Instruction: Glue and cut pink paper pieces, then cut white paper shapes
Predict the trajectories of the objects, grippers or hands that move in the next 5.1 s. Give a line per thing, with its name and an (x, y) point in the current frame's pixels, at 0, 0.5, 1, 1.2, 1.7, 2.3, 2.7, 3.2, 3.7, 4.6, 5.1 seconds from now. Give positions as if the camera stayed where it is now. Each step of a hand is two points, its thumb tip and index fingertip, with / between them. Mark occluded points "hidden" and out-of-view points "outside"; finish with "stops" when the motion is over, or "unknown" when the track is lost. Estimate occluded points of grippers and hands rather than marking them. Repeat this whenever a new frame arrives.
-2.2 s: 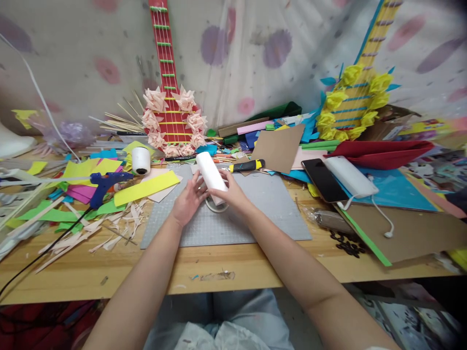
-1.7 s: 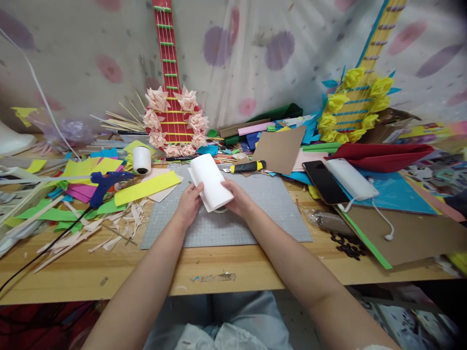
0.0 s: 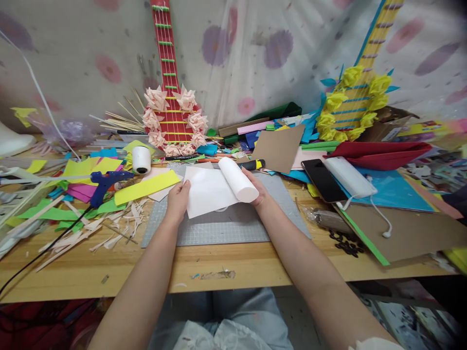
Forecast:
white paper roll: (238, 181) (244, 180) (242, 183) (241, 180) (269, 162) (232, 143) (224, 137) (215, 134) (221, 135) stops
white paper sheet: hidden hidden hidden hidden (178, 181) (178, 187) (179, 181) (180, 181) (175, 181) (187, 189) (195, 192)
white-handled scissors: (213, 196) (213, 196) (213, 196) (213, 196) (213, 196) (213, 196) (213, 196) (213, 196) (213, 196) (254, 185) (251, 175)
left hand: (191, 181)/(191, 189) (188, 179)/(185, 190) (176, 177)/(175, 188) (180, 180)/(177, 191) (158, 176)/(161, 182) (164, 180)/(168, 181) (163, 175)/(167, 175) (165, 174)/(170, 176) (158, 168)/(166, 165) (175, 184)/(175, 177) (183, 193)/(184, 181)
right hand: (238, 168)/(227, 172) (248, 165)/(229, 174) (240, 172)/(231, 173) (234, 179)/(234, 163) (256, 167)/(278, 137) (235, 158)/(237, 137) (228, 145)/(219, 132) (216, 144)/(217, 128) (220, 174)/(218, 172) (264, 189)/(261, 183) (256, 177)/(257, 168)

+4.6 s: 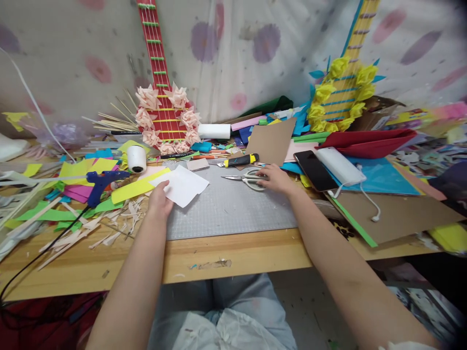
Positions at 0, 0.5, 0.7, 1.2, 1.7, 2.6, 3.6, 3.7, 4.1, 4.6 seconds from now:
white paper sheet: (182, 186) (190, 188) (194, 185) (236, 173) (235, 180) (211, 186) stops
white-handled scissors: (248, 179) (245, 170) stops
left hand: (170, 182)/(170, 175) (179, 189)/(179, 178) (191, 191)/(190, 176) (232, 203)/(235, 192) (191, 188)/(187, 178) (183, 200)/(191, 185) (193, 197)/(193, 192) (193, 196)/(192, 189) (193, 196)/(190, 186) (194, 198)/(188, 186)
right hand: (258, 182)/(255, 177) (250, 171)/(251, 163) (221, 199)/(212, 176) (251, 164)/(254, 164) (251, 168)/(255, 166) (233, 197)/(230, 197) (227, 194)/(225, 182) (228, 192)/(226, 180) (230, 195)/(227, 183) (230, 195)/(228, 184)

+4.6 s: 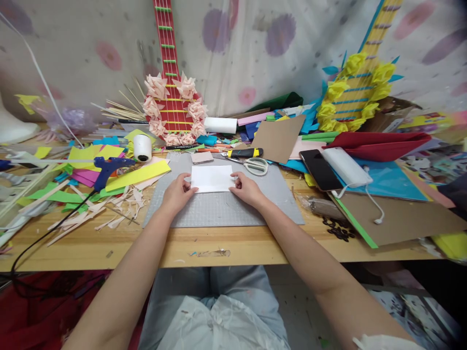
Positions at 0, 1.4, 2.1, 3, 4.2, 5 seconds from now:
left hand: (196, 188)/(191, 176) (196, 189)/(212, 187) (195, 193)/(215, 192) (202, 187)/(200, 168) (201, 189)/(205, 178) (215, 190)/(216, 192)
right hand: (232, 189)/(230, 177) (233, 187)/(232, 183) (232, 189)/(224, 186) (226, 187)/(223, 182) (229, 188)/(230, 187) (229, 189)/(226, 185)

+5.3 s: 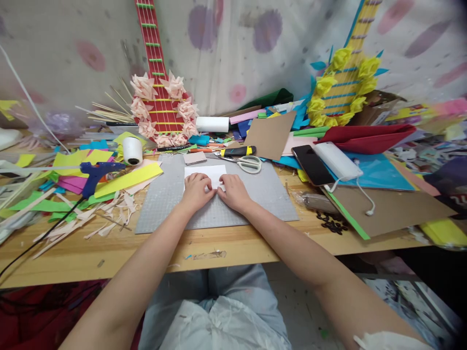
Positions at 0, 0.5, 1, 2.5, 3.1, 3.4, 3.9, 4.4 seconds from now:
left hand: (215, 190)/(211, 191) (208, 191)/(208, 188) (189, 193)/(190, 186) (201, 170)/(202, 165) (197, 170)/(196, 167) (199, 167)/(196, 157) (207, 190)/(207, 180) (214, 186)/(207, 179)
right hand: (220, 188)/(219, 182) (227, 190)/(220, 183) (228, 190)/(220, 184) (231, 174)/(234, 165) (228, 191)/(226, 163) (223, 178)/(229, 165) (224, 182)/(226, 175) (224, 181)/(226, 171)

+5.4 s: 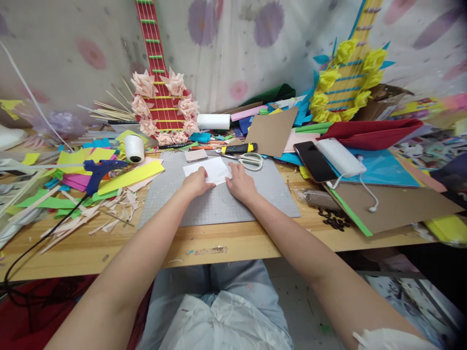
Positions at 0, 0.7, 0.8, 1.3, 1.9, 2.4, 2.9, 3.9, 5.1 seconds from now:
white paper sheet: (211, 170) (208, 173) (208, 174) (207, 174) (203, 170) (204, 170) (200, 169) (182, 187) (185, 188)
white-handled scissors: (247, 160) (247, 160) (247, 160) (247, 160) (246, 161) (245, 161) (245, 164) (241, 178) (238, 177)
left hand: (215, 185)/(206, 177) (206, 187)/(189, 178) (203, 189)/(185, 177) (192, 180)/(181, 173) (221, 179)/(234, 173) (225, 176)/(227, 176) (211, 155)/(214, 153) (175, 171)/(173, 168) (175, 171)/(174, 166)
right hand: (227, 179)/(228, 164) (231, 177)/(231, 164) (231, 177)/(231, 164) (231, 177)/(231, 166) (256, 167)/(249, 160) (254, 166)/(251, 158) (254, 171)/(254, 169) (235, 172)/(238, 191) (237, 171)/(239, 191)

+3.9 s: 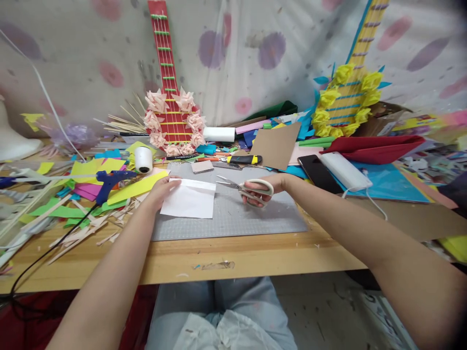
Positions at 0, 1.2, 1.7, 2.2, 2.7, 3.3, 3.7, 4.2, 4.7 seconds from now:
white-handled scissors: (248, 191) (245, 190) (241, 189) (241, 187) (241, 188) (239, 190) (234, 187) stops
right hand: (242, 185)/(244, 203) (244, 184)/(246, 203) (241, 184)/(246, 200) (240, 182)/(244, 197) (240, 181)/(247, 198) (241, 182)/(246, 201) (234, 178)/(236, 199) stops

